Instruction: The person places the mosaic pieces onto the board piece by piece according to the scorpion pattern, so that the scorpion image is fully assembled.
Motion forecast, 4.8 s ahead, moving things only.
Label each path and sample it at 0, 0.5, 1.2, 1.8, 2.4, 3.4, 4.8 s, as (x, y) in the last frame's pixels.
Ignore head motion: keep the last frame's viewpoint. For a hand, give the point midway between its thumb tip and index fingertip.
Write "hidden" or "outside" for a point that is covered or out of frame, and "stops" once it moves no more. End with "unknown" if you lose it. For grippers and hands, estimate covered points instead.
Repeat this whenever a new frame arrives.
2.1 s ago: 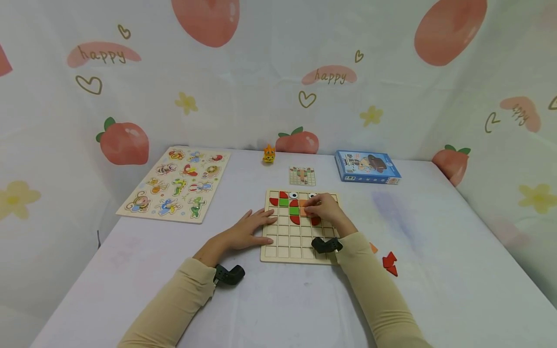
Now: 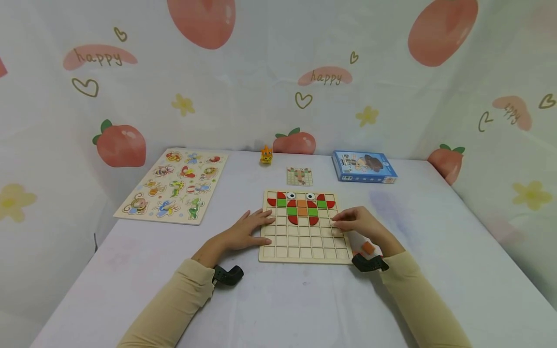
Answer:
orange square tile: (368, 247) (368, 247) (368, 248) (366, 245) (363, 240) (328, 222) (303, 220)
right hand: (332, 223) (353, 233) (367, 248) (368, 247) (363, 239) (327, 220) (302, 219)

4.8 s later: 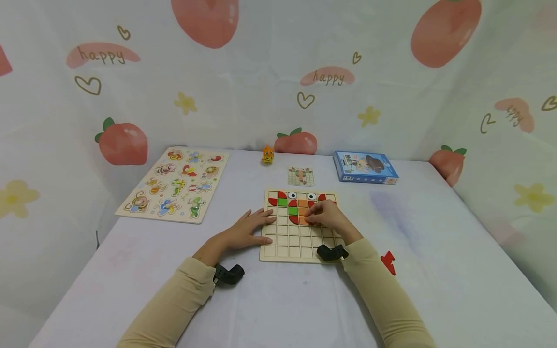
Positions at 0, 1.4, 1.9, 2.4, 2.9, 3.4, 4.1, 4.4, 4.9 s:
orange square tile: (359, 257) (359, 257) (359, 257) (359, 257) (359, 257) (358, 248) (327, 230) (312, 227) (306, 228)
right hand: (303, 219) (337, 232) (353, 247) (355, 258) (356, 259) (356, 246) (325, 228) (310, 225) (304, 227)

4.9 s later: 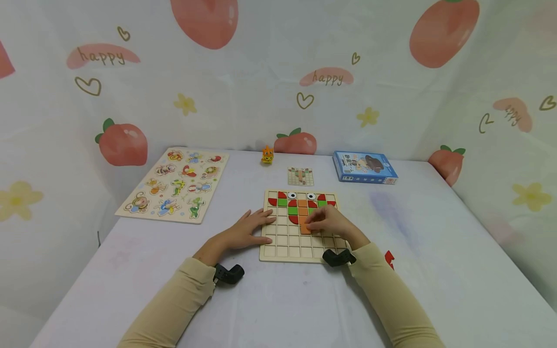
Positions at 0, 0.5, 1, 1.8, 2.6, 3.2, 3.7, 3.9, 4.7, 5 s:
red quarter-circle tile: (385, 262) (385, 262) (385, 262) (385, 262) (385, 262) (385, 260) (381, 256) (376, 253) (357, 239) (355, 241)
red triangle tile: (389, 255) (389, 255) (389, 255) hidden hidden (389, 254) (384, 251) (379, 248) hidden hidden
red triangle tile: (391, 270) (391, 270) (391, 270) (391, 270) (391, 270) (391, 270) (386, 267) (382, 264) (361, 247) (361, 248)
right hand: (303, 227) (302, 229) (303, 228) (335, 230) (376, 250) (379, 263) (374, 258) (371, 256) (351, 239) (349, 238)

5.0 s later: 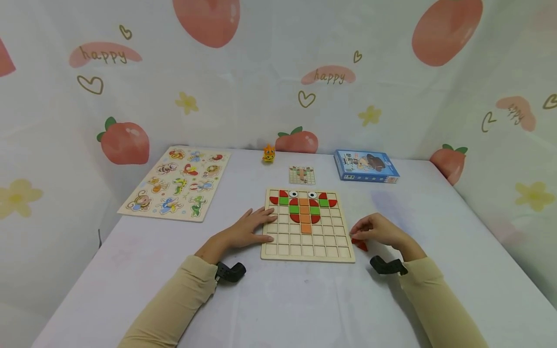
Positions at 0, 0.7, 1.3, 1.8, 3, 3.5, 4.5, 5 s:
red quarter-circle tile: (356, 240) (331, 233) (311, 236) stops
right hand: (351, 237) (327, 231) (307, 234) (308, 237) (320, 233) (354, 234) (363, 236) (362, 235)

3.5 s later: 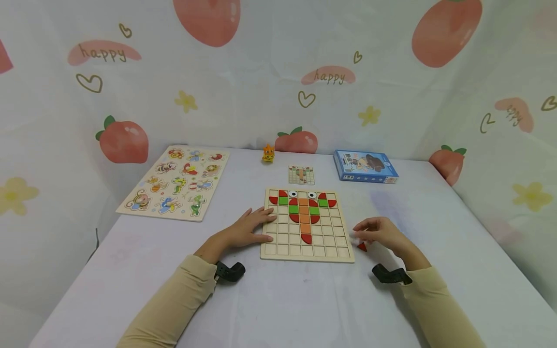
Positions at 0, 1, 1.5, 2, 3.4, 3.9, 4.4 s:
red triangle tile: hidden (362, 234) (362, 235) (341, 231) (319, 239) stops
right hand: (353, 234) (363, 236) (362, 235) (339, 229) (316, 241) (322, 236) (356, 242)

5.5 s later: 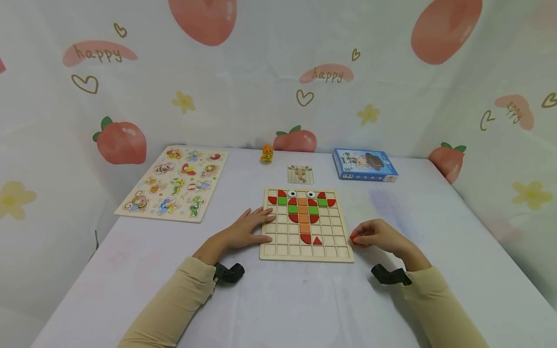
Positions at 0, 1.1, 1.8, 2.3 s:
red triangle tile: (354, 240) (321, 250) stops
right hand: (350, 242) (321, 251) stops

